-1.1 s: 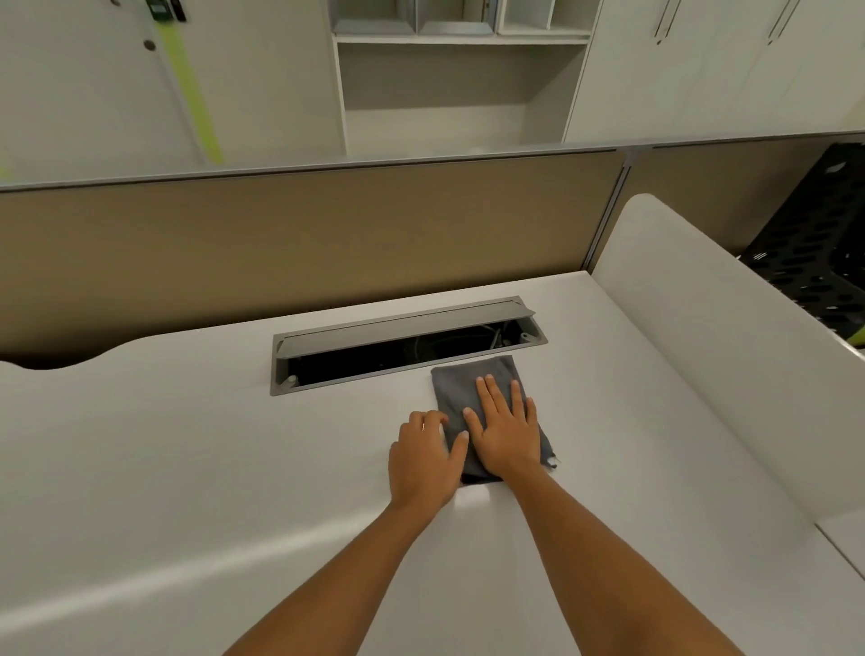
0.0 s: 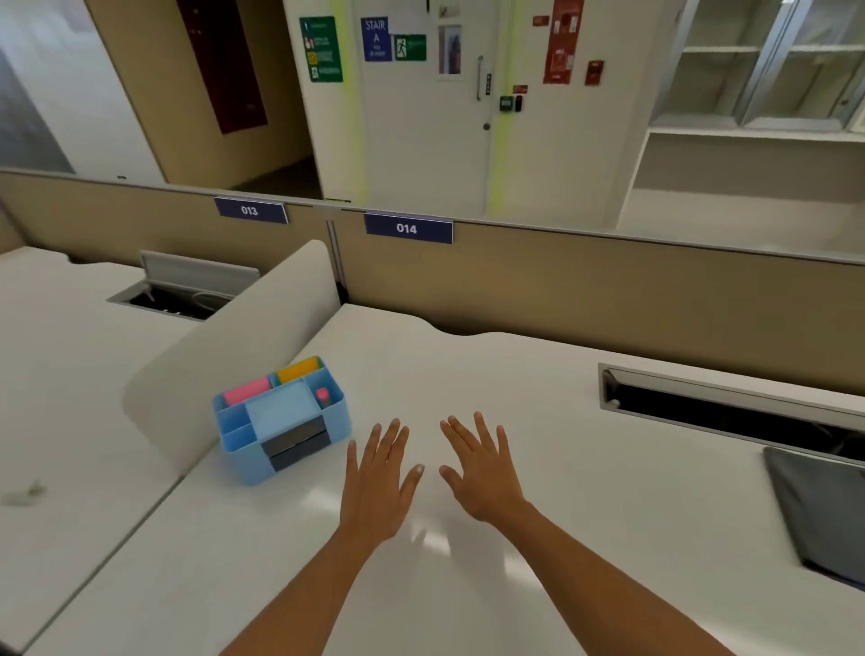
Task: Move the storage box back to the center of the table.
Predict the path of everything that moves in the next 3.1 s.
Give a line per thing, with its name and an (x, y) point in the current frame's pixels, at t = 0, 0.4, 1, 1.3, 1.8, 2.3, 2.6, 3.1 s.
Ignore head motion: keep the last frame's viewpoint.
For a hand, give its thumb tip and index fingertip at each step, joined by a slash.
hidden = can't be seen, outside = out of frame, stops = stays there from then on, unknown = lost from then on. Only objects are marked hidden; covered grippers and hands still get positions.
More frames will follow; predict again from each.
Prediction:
blue desk organizer storage box: (283, 419) (283, 419) (281, 413) (307, 413) (449, 381) (540, 392) (546, 391) (547, 385)
left hand: (422, 464)/(404, 423) (316, 456)/(292, 412) (267, 452)/(266, 407) (283, 453)/(287, 413) (414, 441)/(427, 403) (506, 409)/(523, 384) (509, 431)/(523, 397) (534, 415)/(520, 396)
right hand: (440, 460)/(446, 417) (347, 443)/(349, 399) (329, 434)/(312, 407) (345, 431)/(338, 414) (481, 408)/(478, 388) (568, 426)/(565, 405) (572, 465)/(570, 425) (555, 441)/(584, 400)

